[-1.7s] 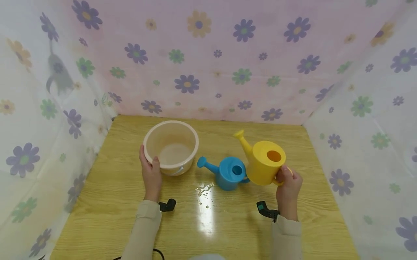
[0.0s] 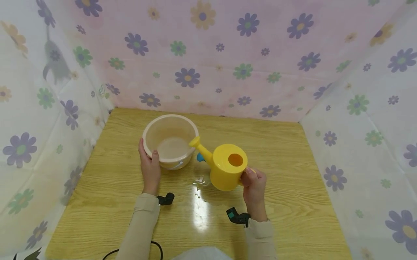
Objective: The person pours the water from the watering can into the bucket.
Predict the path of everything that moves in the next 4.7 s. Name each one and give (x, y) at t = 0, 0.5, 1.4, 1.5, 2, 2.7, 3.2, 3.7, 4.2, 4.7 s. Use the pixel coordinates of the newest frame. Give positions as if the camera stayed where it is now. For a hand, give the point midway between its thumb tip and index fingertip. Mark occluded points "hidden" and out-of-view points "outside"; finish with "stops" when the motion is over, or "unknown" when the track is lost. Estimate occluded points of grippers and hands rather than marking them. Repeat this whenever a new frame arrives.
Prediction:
yellow watering can: (227, 167) (216, 167) (212, 168) stops
right hand: (253, 176) (242, 176) (235, 176) (235, 176) (229, 174) (229, 173) (227, 171) stops

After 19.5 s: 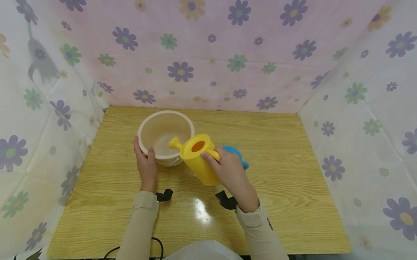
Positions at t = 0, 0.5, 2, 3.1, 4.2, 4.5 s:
yellow watering can: (199, 159) (199, 158) (197, 157) (195, 155) (191, 152) (190, 150)
right hand: (211, 159) (211, 159) (209, 156) (207, 155) (202, 151) (200, 148)

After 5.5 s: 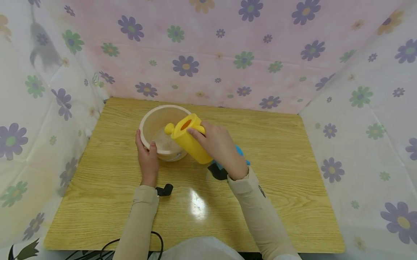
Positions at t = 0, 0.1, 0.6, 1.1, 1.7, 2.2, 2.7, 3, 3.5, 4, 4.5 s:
yellow watering can: (191, 139) (191, 138) (190, 134) (188, 133) (186, 134) (185, 134) stops
right hand: (199, 135) (199, 134) (197, 130) (195, 128) (192, 130) (192, 130) (191, 128) (190, 128) stops

